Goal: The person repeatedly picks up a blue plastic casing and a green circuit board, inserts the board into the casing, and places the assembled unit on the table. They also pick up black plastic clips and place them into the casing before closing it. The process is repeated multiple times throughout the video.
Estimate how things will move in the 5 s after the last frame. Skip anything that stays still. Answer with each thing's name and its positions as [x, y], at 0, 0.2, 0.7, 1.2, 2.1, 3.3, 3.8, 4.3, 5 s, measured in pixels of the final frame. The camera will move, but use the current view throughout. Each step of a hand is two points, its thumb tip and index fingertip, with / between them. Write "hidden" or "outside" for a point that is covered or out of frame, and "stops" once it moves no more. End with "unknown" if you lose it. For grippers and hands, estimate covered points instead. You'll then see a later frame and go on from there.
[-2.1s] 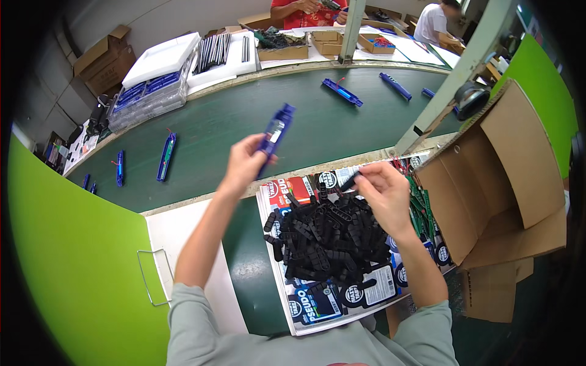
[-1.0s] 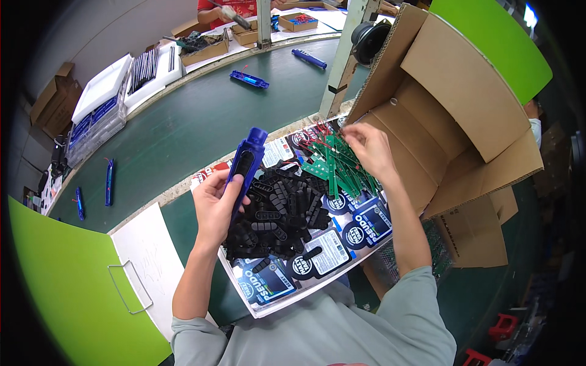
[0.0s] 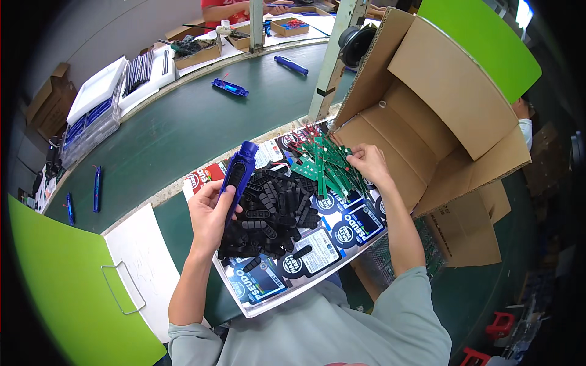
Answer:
blue plastic casing: [237, 178] [243, 182] [258, 181] [259, 180] [261, 177] [124, 182] stops
blue plastic casing: [291, 65] [291, 65] [291, 65] [291, 65] [291, 65] [291, 65] [291, 65] [258, 66] [263, 140]
black plastic clip: [236, 175] [241, 178] [254, 170] [253, 168] hidden hidden hidden hidden hidden
black plastic clip: hidden hidden hidden hidden hidden hidden hidden [317, 193] [298, 159]
green circuit board: [349, 156] [365, 155] [271, 197] [263, 193] [261, 173] hidden [123, 178] stops
left hand: [232, 186]/[235, 187] [237, 190]/[240, 186] [235, 187]/[250, 171] [233, 187]/[250, 170] [255, 193]/[254, 174] [150, 150]/[149, 143] [264, 94]/[261, 77] [250, 97]/[246, 87] [262, 165]/[263, 142]
right hand: [350, 157]/[353, 151] [367, 145]/[368, 137] [273, 181]/[272, 159] [266, 176]/[265, 160] [259, 172]/[271, 146] [294, 207]/[290, 196] [306, 207]/[301, 194] [322, 204]/[313, 187] [305, 163]/[306, 155]

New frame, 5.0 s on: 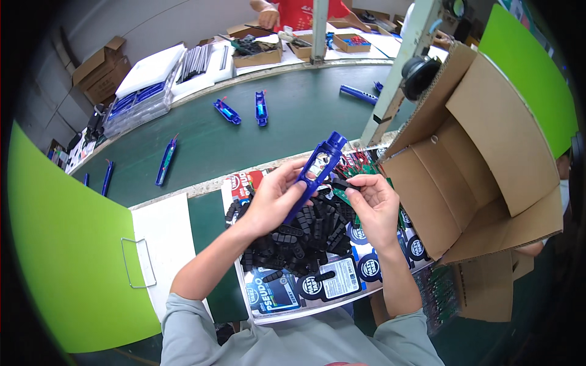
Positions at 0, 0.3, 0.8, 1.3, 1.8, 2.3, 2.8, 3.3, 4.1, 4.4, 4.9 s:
blue plastic casing: [313, 177] [278, 204] [299, 209] [309, 207] [342, 211] [314, 201] [309, 210] [288, 228] [287, 227] [310, 226] [276, 195]
black plastic clip: [343, 185] [335, 179] [339, 189] [325, 186] [320, 188] [291, 187] [297, 192] [312, 189] [315, 185] hidden hidden
green circuit board: hidden hidden hidden hidden hidden hidden [395, 186] [334, 220] [290, 234] [312, 217] [279, 181]
left hand: [306, 184]/[311, 161] [304, 193]/[309, 169] [310, 203]/[313, 182] [322, 201]/[324, 186] [307, 203]/[309, 195] [289, 193]/[292, 192] [294, 198]/[300, 196] [298, 196]/[313, 185] [301, 199]/[315, 182] [316, 205]/[324, 185] [280, 176]/[284, 165]
right hand: [349, 190]/[352, 182] [333, 196]/[336, 178] [344, 194]/[346, 179] [328, 187]/[340, 180] [317, 190]/[330, 179] [372, 186]/[373, 177] [393, 179]/[394, 168] [366, 191]/[371, 167] [323, 202]/[323, 181] [328, 196]/[344, 170] [349, 186]/[359, 167]

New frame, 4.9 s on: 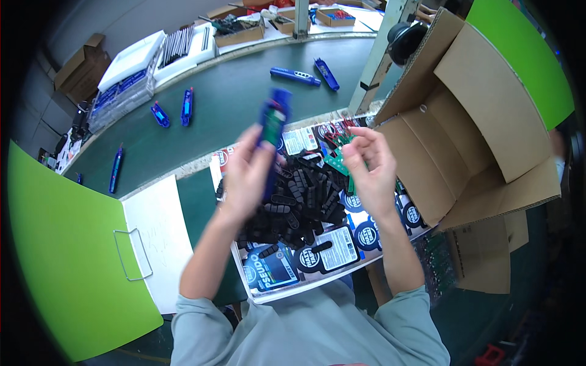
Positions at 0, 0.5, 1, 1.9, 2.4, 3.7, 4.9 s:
blue plastic casing: [271, 142] [198, 119] [141, 153] stops
blue plastic casing: [295, 76] [295, 76] [295, 76] [296, 119] [311, 131] [302, 149] [317, 161]
black plastic clip: hidden hidden [349, 182] [331, 137] [314, 133] [303, 144] hidden
green circuit board: [273, 130] [198, 119] [143, 151] stops
green circuit board: hidden hidden hidden hidden hidden [381, 151] [320, 152]
left hand: [270, 145]/[274, 133] [192, 130]/[191, 121] [247, 98]/[253, 85] [286, 118]/[294, 111] [306, 148]/[305, 135] [302, 156]/[304, 142] [312, 168]/[319, 149]
right hand: [342, 149]/[351, 131] [330, 198]/[324, 188] [354, 184]/[351, 175] [339, 135]/[343, 127] [320, 135]/[342, 114] [396, 139]/[402, 115] [321, 155]/[340, 129]

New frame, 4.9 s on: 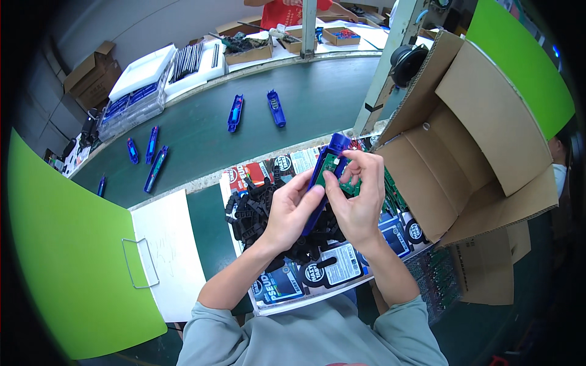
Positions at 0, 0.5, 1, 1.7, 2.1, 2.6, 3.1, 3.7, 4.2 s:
blue plastic casing: [323, 182] [247, 148] [193, 136] [226, 128] stops
blue plastic casing: [276, 108] [276, 108] [276, 108] [277, 99] [360, 129] [375, 145] [380, 153] [370, 131] [356, 135]
black plastic clip: hidden hidden hidden [358, 175] [369, 162] [368, 152] [375, 157] [338, 142] [332, 146]
green circuit board: [326, 174] [247, 138] [194, 133] [227, 125] stops
left hand: [319, 187]/[326, 169] [250, 150]/[255, 143] [183, 151]/[180, 146] [254, 114]/[250, 108] [330, 148]/[333, 135] [356, 169]/[355, 155] [359, 168]/[362, 156] [336, 149]/[335, 141] [327, 153]/[329, 147]
right hand: [328, 175]/[346, 151] [341, 176]/[345, 164] [319, 202]/[320, 189] [365, 175]/[359, 168] [377, 162]/[374, 154] [375, 156]/[378, 150] [380, 157]/[397, 135] [358, 166]/[366, 156] [350, 164]/[356, 155]

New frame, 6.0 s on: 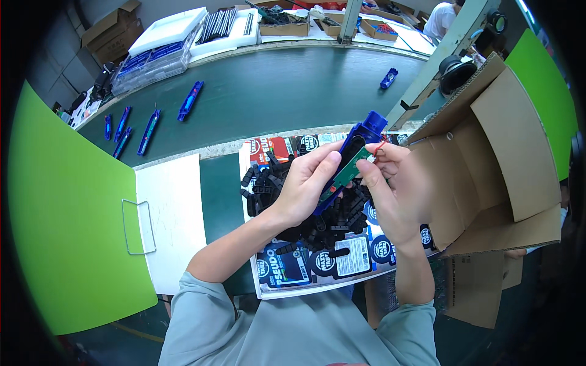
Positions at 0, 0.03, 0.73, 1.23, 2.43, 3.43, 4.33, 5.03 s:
blue plastic casing: [348, 160] [348, 159] [374, 151] [244, 101] [193, 115] stops
blue plastic casing: [389, 79] [389, 79] [389, 79] [389, 79] [389, 79] [389, 79] [389, 79] [343, 99]
green circuit board: [347, 174] [347, 173] [372, 147] [245, 94] hidden [195, 111] stops
left hand: [336, 153]/[351, 142] [336, 153]/[352, 143] [354, 164]/[360, 144] [239, 100]/[242, 93] [313, 162]/[347, 138] [268, 214]/[274, 188] [328, 109]/[328, 99] [325, 104]/[327, 99]
right hand: [362, 163]/[368, 147] [361, 162]/[366, 146] [362, 147]/[386, 123] [383, 204]/[388, 195] [396, 235]/[402, 231] [396, 237]/[401, 230] [349, 210]/[351, 200] [391, 210]/[396, 201]

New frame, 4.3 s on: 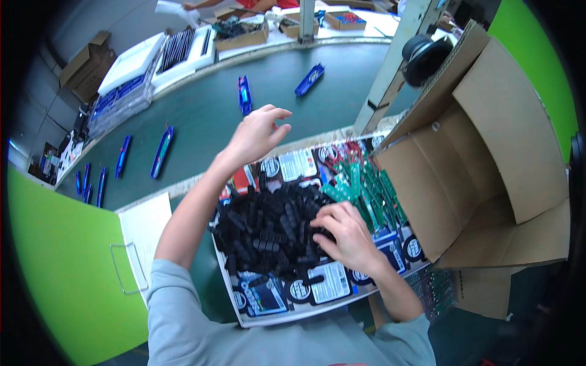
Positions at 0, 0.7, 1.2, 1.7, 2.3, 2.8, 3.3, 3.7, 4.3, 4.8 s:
blue plastic casing: [309, 80] [308, 109] [306, 171] [317, 200] [324, 192] [290, 208] [299, 217] [293, 226] [295, 227] [300, 229]
black plastic clip: hidden [363, 229] [320, 162] [331, 176] [322, 182] [293, 193] [305, 207] [304, 202] [304, 200] [309, 199]
green circuit board: hidden hidden hidden hidden hidden hidden [372, 201] [356, 223] [302, 238] [302, 236]
left hand: [286, 127]/[286, 115] [290, 117]/[293, 110] [279, 196]/[294, 168] [288, 222]/[305, 193] [314, 194]/[317, 180] [287, 200]/[295, 195] [297, 214]/[306, 211] [288, 205]/[308, 187] [288, 209]/[305, 183] [295, 210]/[315, 186]
right hand: [320, 237]/[320, 227] [368, 231]/[372, 221] [336, 159]/[342, 150] [336, 172]/[360, 139] [328, 178]/[335, 166] [353, 172]/[366, 168] [361, 182]/[370, 182] [367, 208]/[369, 184] [322, 223]/[326, 204] [320, 218]/[324, 202]

